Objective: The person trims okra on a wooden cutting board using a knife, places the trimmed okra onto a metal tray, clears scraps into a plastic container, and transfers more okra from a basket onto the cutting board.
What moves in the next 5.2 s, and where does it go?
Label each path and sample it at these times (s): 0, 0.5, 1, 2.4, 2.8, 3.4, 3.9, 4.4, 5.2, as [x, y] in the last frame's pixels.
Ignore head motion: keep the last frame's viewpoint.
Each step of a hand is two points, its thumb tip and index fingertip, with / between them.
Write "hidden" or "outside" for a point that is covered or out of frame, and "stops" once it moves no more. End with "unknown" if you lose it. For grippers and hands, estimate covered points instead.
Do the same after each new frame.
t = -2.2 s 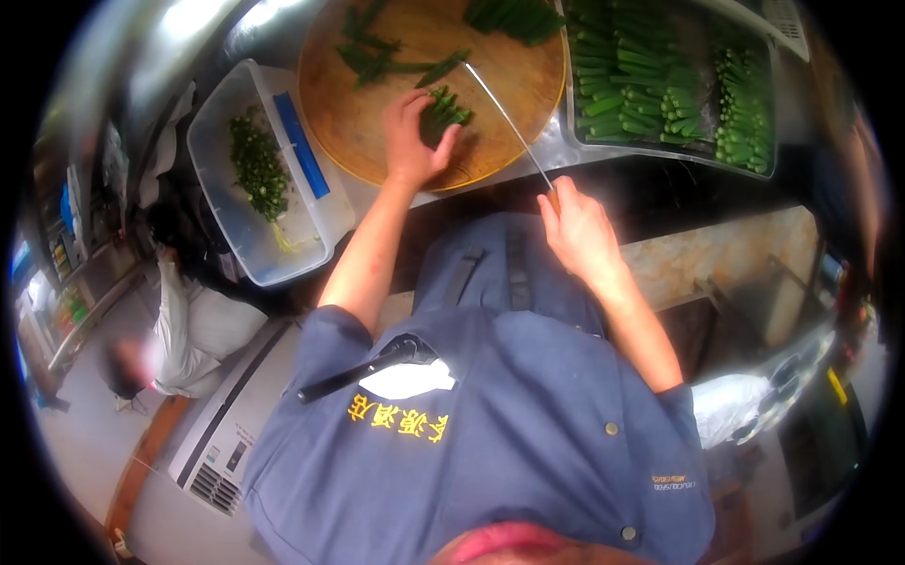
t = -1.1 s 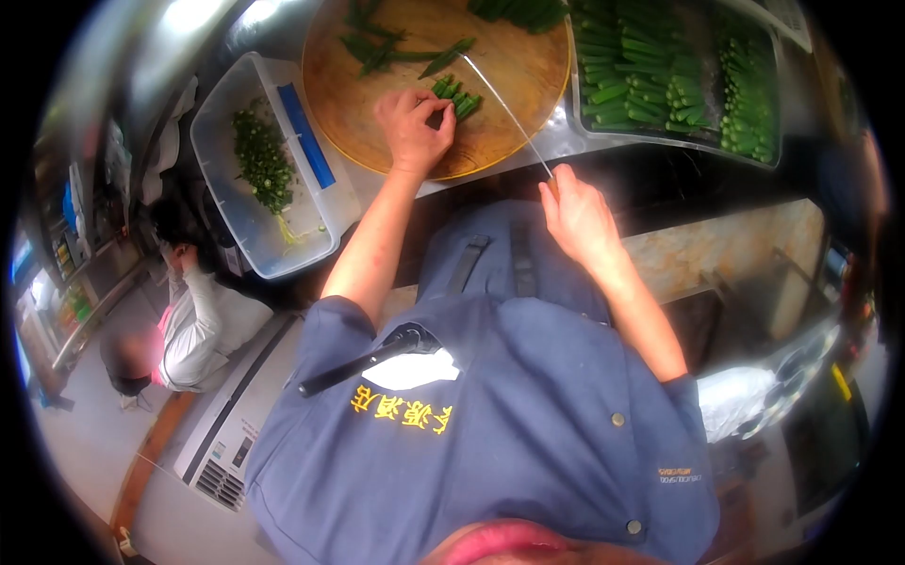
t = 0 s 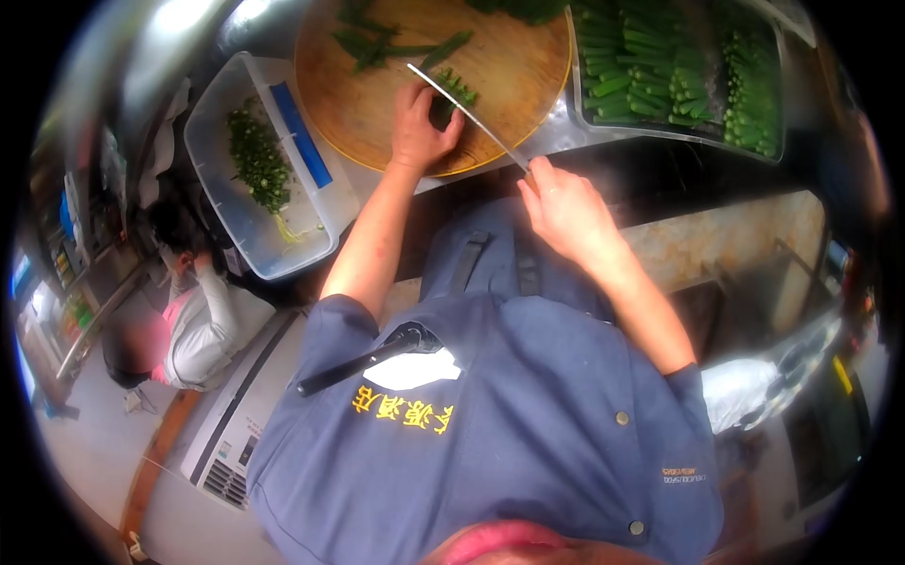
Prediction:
steel cleaver: [478, 123] [475, 110] [440, 123] [493, 155] [488, 164] [543, 124] [405, 161] [503, 118] [522, 114]
bunch of okra pods: [447, 102] [449, 98] [426, 111] [424, 116] [452, 112] outside hidden hidden hidden
okra pod: [445, 49] [445, 49] [445, 49] [445, 49] [445, 49] [445, 49] [445, 49] [443, 43] [455, 86]
okra stem ends: hidden hidden [458, 68] [458, 68] [458, 68] [461, 68] [341, 120] hidden hidden
left hand: [458, 109]/[442, 92] [457, 107]/[441, 92] [410, 137]/[393, 123] [358, 116]/[346, 96] [456, 133]/[432, 105] [455, 32]/[443, 20] [330, 99]/[320, 86] [433, 59]/[434, 39] [360, 53]/[351, 51]
right hand: [525, 186]/[540, 178] [519, 166]/[533, 162] [482, 192]/[499, 187] [529, 212]/[532, 216] [510, 210]/[512, 207] [554, 180]/[554, 184] [440, 211]/[443, 195] [531, 191]/[544, 176] [541, 187]/[555, 177]

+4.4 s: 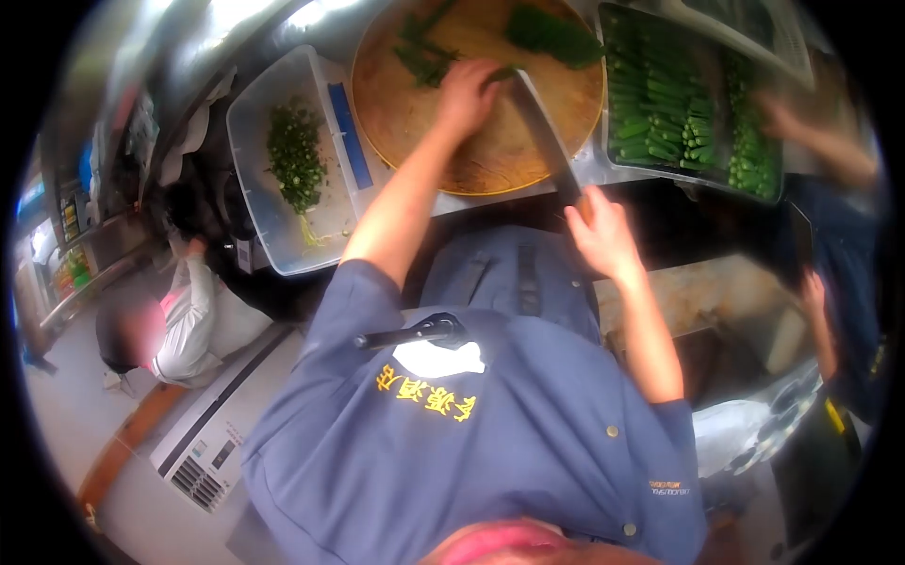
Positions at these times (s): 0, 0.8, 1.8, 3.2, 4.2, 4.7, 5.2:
steel cleaver: [549, 144] [563, 144] [565, 145] [562, 142] [532, 121] [543, 122] [544, 122]
okra pod: [498, 75] [502, 114] [502, 114] hidden hidden hidden hidden
left hand: [489, 86]/[493, 69] [426, 69]/[416, 66] [474, 92]/[467, 88] [497, 119]/[504, 116] [437, 84]/[448, 63] [469, 92]/[478, 77] [444, 62]/[450, 44]
right hand: [567, 210]/[578, 199] [573, 209]/[585, 202] [575, 207]/[589, 205] [575, 205]/[589, 199] [557, 179]/[569, 174] stops

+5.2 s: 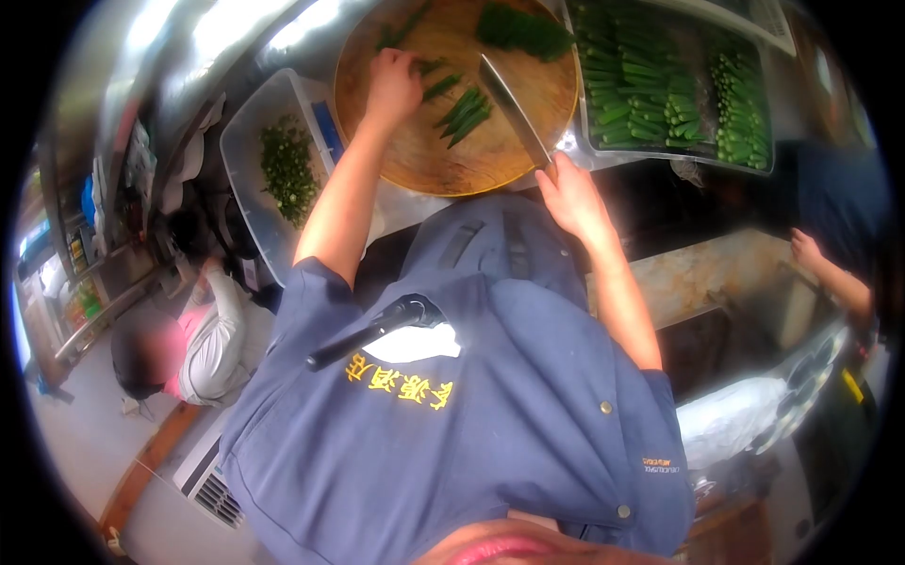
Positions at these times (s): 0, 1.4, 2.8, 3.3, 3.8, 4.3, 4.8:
steel cleaver: [519, 117] [521, 116] [523, 121] [515, 119] [512, 120] [486, 116] [479, 109]
left hand: [418, 70]/[421, 53] [468, 114]/[462, 107] [466, 111]/[465, 89] [456, 104]/[455, 94] [453, 94]/[455, 86] [466, 109]/[462, 96] [469, 113]/[459, 98]
right hand: [541, 172]/[553, 167] [543, 179]/[554, 170] [544, 180]/[559, 173] [538, 180]/[551, 169] [533, 180]/[546, 169] [515, 176]/[530, 171] [505, 166]/[519, 166]

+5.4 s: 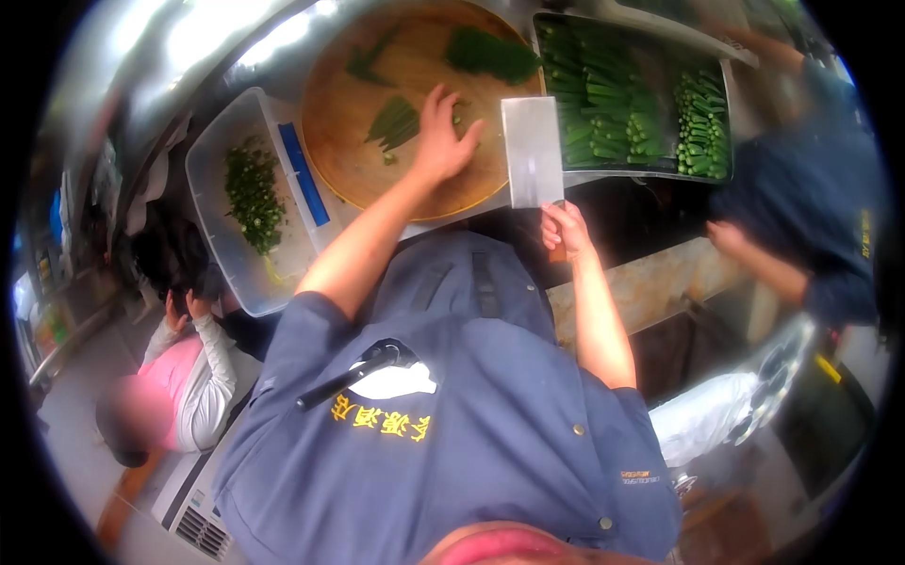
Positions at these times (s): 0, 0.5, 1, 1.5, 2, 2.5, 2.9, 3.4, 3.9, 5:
steel cleaver: [533, 158] [418, 202] [474, 155] [512, 165] [515, 157] [492, 160] [496, 158] [520, 155] [504, 140] [503, 143]
okra pod: [382, 44] [382, 44] [382, 44] [428, 62] [460, 145] [456, 148] [448, 153] stops
okra pod: [371, 76] [371, 76] [371, 76] [371, 76] [371, 76] [371, 76] [378, 82] [466, 107] [470, 117] [456, 125]
okra pod: hidden hidden hidden hidden [359, 67] [359, 67] [359, 67] [359, 67] [359, 67] [412, 113]
okra stem ends: [460, 116] [357, 153] hidden hidden hidden hidden hidden hidden hidden hidden
left hand: [477, 129]/[457, 100] [351, 134]/[345, 131] [347, 85]/[353, 65] [427, 67]/[416, 50] [457, 153]/[458, 138] [460, 152]/[464, 135] [372, 57]/[351, 54] [471, 115]/[475, 99] [471, 121]/[475, 111] [408, 122]/[409, 110]
right hand: [542, 205]/[550, 217] [444, 242]/[449, 237] [498, 213]/[506, 210] [523, 224]/[531, 229] [536, 215]/[548, 205] [520, 220]/[533, 213] [525, 216]/[537, 203] [537, 211]/[550, 211] [528, 199]/[541, 194] [523, 200]/[536, 194]

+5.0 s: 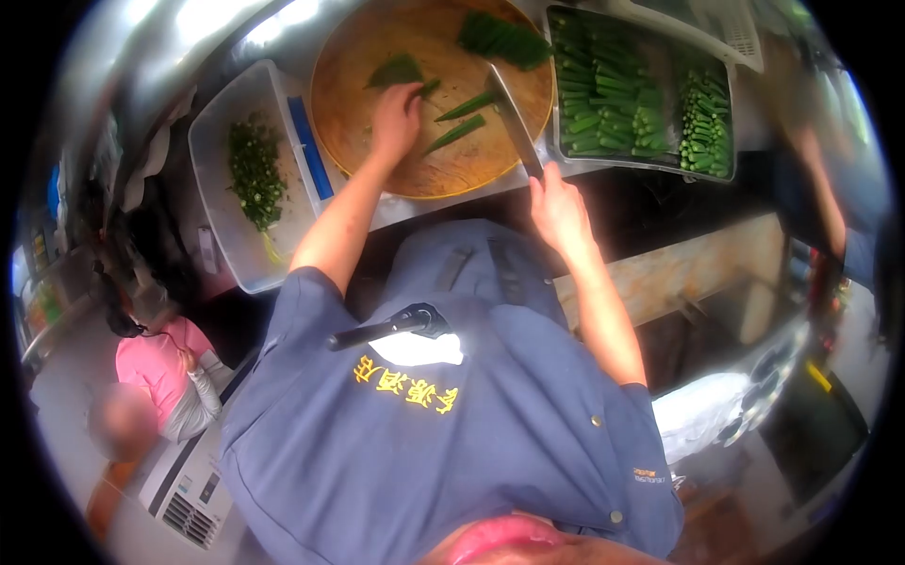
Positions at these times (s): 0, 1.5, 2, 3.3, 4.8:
steel cleaver: [515, 124] [538, 142] [500, 145] [491, 133] [458, 139]
small bunch of okra pods: hidden [437, 106] [421, 120] [441, 135] [431, 144]
left hand: [420, 100]/[422, 88] [450, 116]/[446, 89] [480, 96]/[466, 69] [426, 149]/[413, 131] [313, 140]/[308, 129]
right hand: [532, 181]/[545, 176] [560, 182]/[555, 182] [505, 197]/[507, 192] [522, 202]/[531, 181] [497, 215]/[503, 193]

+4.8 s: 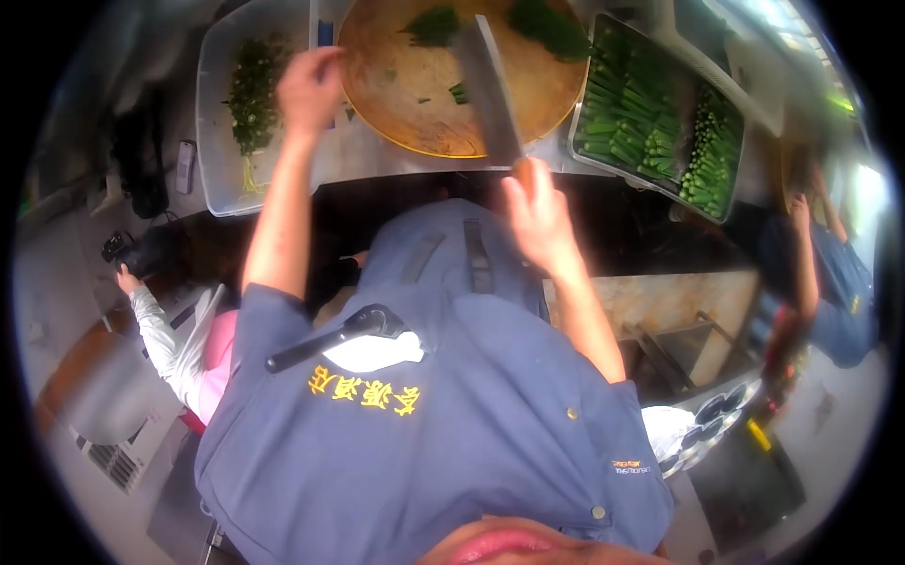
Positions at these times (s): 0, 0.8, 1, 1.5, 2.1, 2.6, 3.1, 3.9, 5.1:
steel cleaver: [489, 96] [511, 137] [491, 107] [543, 146] [585, 153] [644, 124] [667, 127] [596, 55] [566, 101]
bunch of okra pods: [433, 27] [433, 27] [433, 27] [453, 13] outside outside stops
small bunch of okra pods: [461, 93] [481, 89] [469, 51] hidden hidden hidden hidden hidden hidden
row of trimmed okra: [549, 28] [549, 28] [549, 28] [549, 28] [549, 28] [564, 40] [538, 27] [551, 48] [531, 69]
left hand: [336, 62]/[335, 49] [481, 101]/[481, 79] [475, 65]/[466, 42] [475, 18]/outside [478, 9]/outside [605, 59]/outside [578, 39]/outside [580, 78]/[550, 16] [568, 81]/[537, 29]
right hand: [509, 181]/[518, 162] [532, 189]/[525, 197] [512, 162]/[508, 171] [550, 207]/[546, 214] [588, 209]/[579, 216] [659, 178]/[653, 180] [683, 178]/[678, 181] [612, 122]/[620, 107] [582, 137]/[577, 145]

